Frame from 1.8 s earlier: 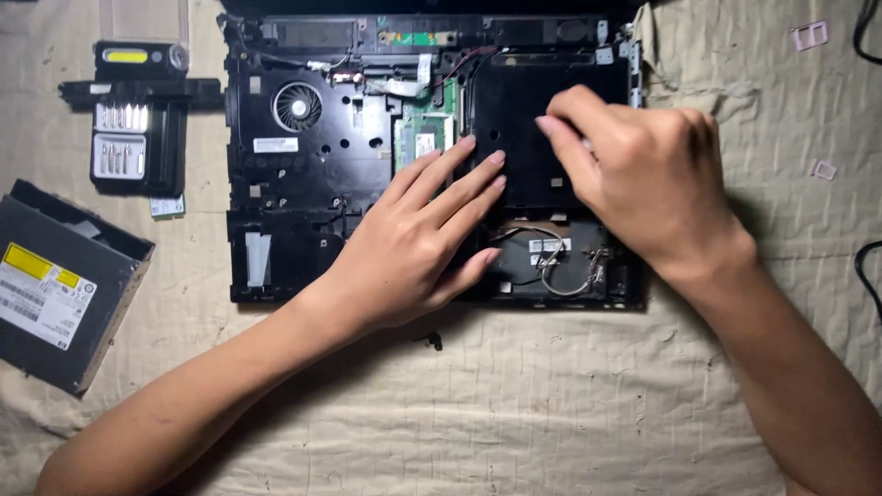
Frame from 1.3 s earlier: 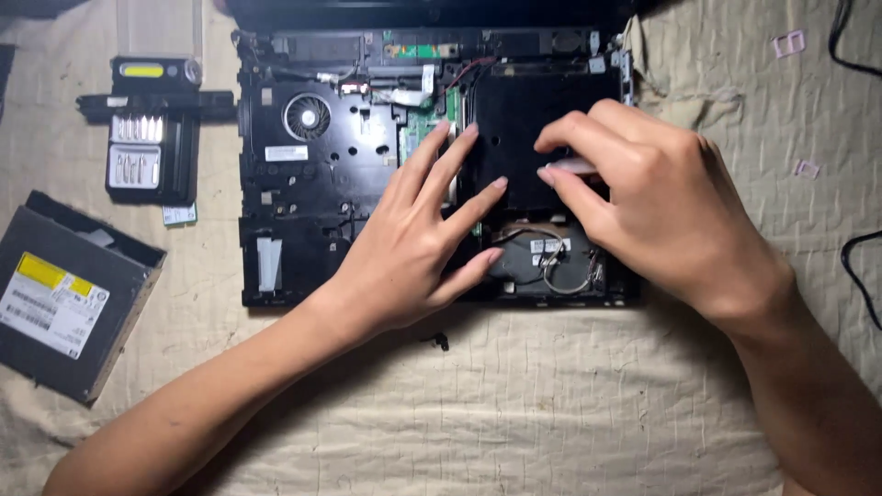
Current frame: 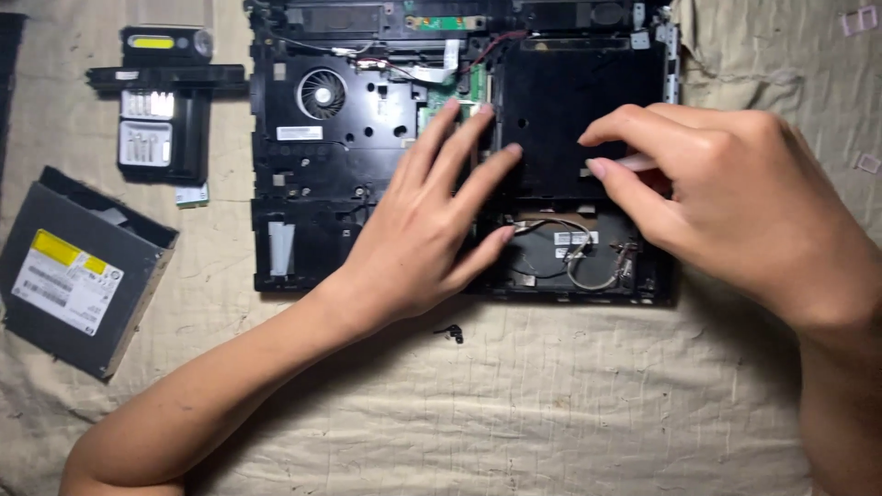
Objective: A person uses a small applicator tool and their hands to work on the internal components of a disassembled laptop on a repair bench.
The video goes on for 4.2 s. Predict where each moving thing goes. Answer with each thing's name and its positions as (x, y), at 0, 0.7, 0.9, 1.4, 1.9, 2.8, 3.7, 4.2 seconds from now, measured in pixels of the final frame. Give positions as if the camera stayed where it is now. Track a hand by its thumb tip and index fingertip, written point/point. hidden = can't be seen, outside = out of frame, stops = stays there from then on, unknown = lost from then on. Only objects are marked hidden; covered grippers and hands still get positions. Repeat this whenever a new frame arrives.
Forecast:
white pen-shaped applicator tool: (635, 163) (702, 183) (697, 183) (691, 179) (668, 188) (527, 178) (529, 184) (543, 121)
left hand: (513, 229)/(517, 148) (504, 216)/(511, 153) (503, 214)/(507, 150) (503, 209)/(506, 147) (500, 211)/(503, 146) (473, 225)/(477, 157) (477, 219)/(481, 149) (480, 218)/(489, 151)
right hand: (602, 167)/(588, 139) (648, 182)/(649, 174) (640, 179)/(646, 173) (637, 170)/(643, 168) (647, 188)/(623, 166) (515, 190)/(492, 163) (517, 185)/(485, 157) (494, 118)/(489, 98)

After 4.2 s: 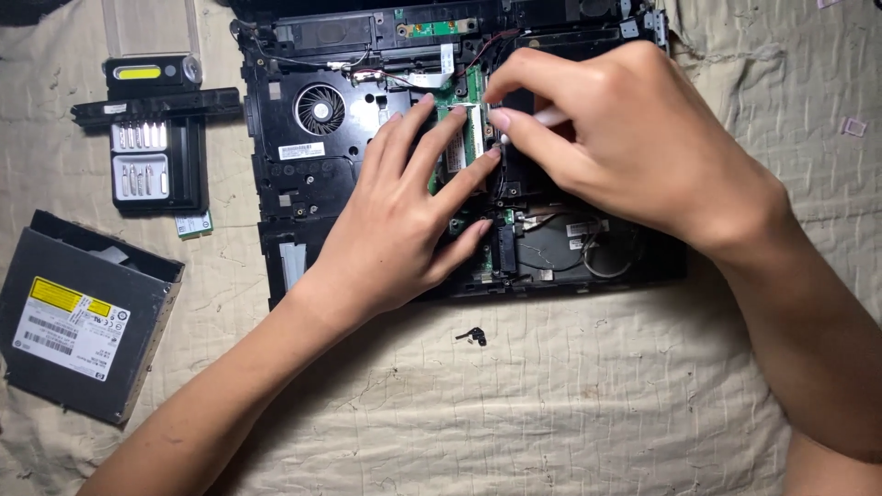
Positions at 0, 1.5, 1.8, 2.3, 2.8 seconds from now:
white pen-shaped applicator tool: (549, 117) (515, 95) (492, 33) (488, 47) (488, 40)
right hand: (500, 119)/(493, 100) (505, 106)/(469, 74) (456, 49)/(443, 19) (456, 47)/(433, 17) (449, 51)/(427, 17)

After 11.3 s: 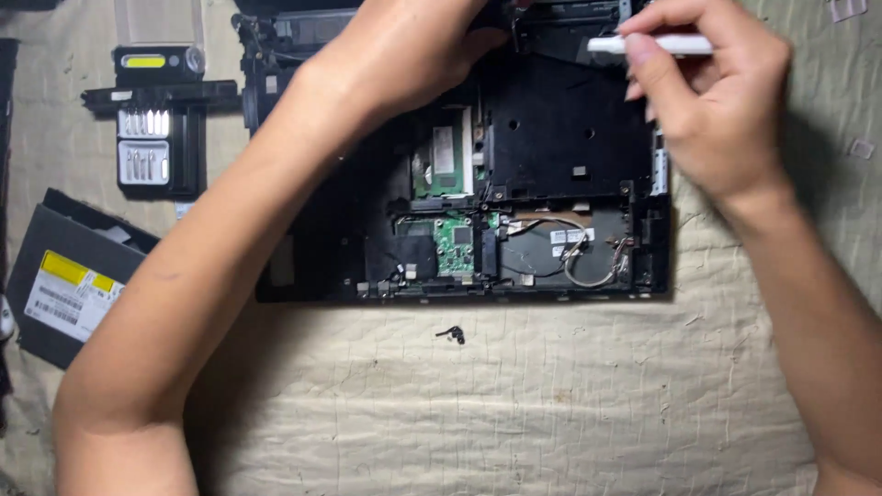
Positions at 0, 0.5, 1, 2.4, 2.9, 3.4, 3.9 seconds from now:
white pen-shaped applicator tool: (650, 44) (628, 58) (501, 51) (460, 109) (461, 109) (456, 109) (464, 104)
right hand: (627, 38)/(626, 34) (609, 46)/(609, 43) (470, 37)/(482, 52) (568, 82)/(567, 30) (574, 35)/(565, 33) (563, 3)/(539, 6) (568, 67)/(536, 3)

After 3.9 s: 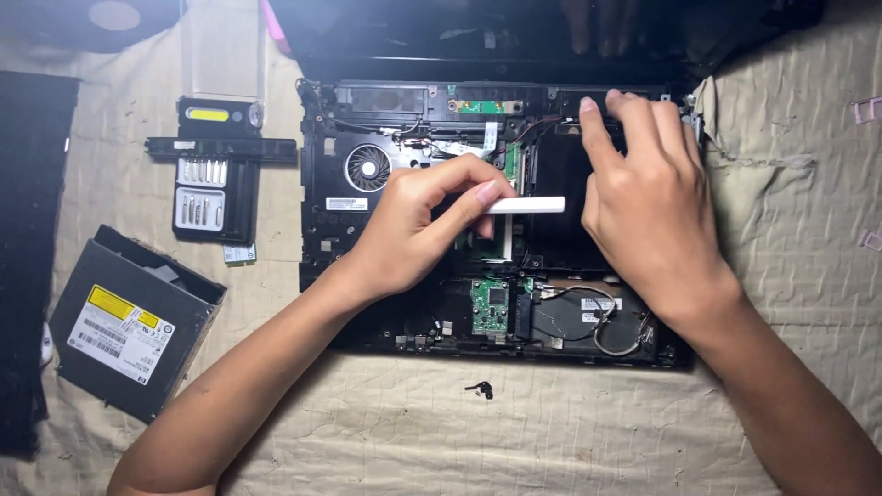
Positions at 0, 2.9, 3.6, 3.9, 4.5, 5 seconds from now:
white pen-shaped applicator tool: (522, 205) (516, 206) (495, 268) hidden hidden hidden
left hand: (494, 188)/(508, 204) (491, 192)/(508, 204) (451, 261)/(465, 219) (410, 305)/(396, 266) (372, 300)/(335, 260) (374, 290)/(290, 230)
right hand: (611, 160)/(587, 103) outside/(861, 303) (455, 298)/(456, 281) (454, 293)/(465, 278) (360, 268)/(396, 268) (361, 266)/(371, 259)

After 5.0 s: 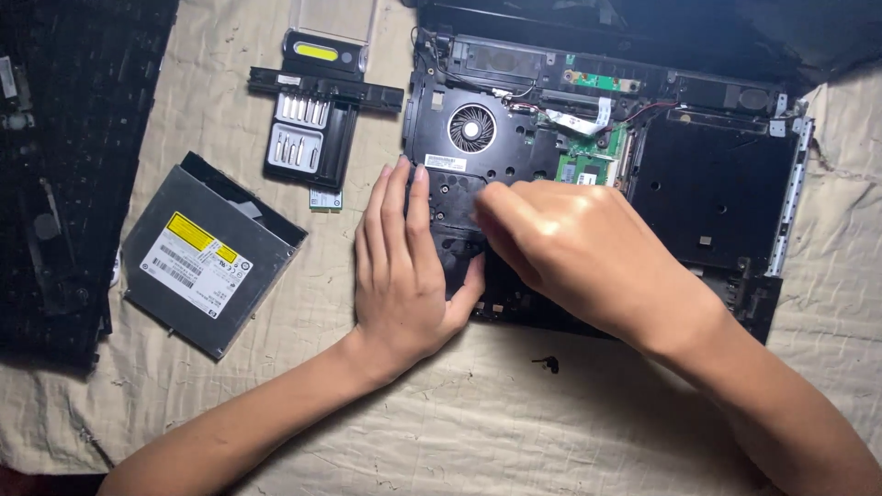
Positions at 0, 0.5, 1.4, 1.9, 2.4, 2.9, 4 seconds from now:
right hand: (487, 218)/(499, 212) (490, 211)/(490, 193) (494, 215)/(497, 215) (502, 228)/(448, 210) (494, 237)/(478, 217) (511, 235)/(470, 213) (496, 226)/(496, 211)

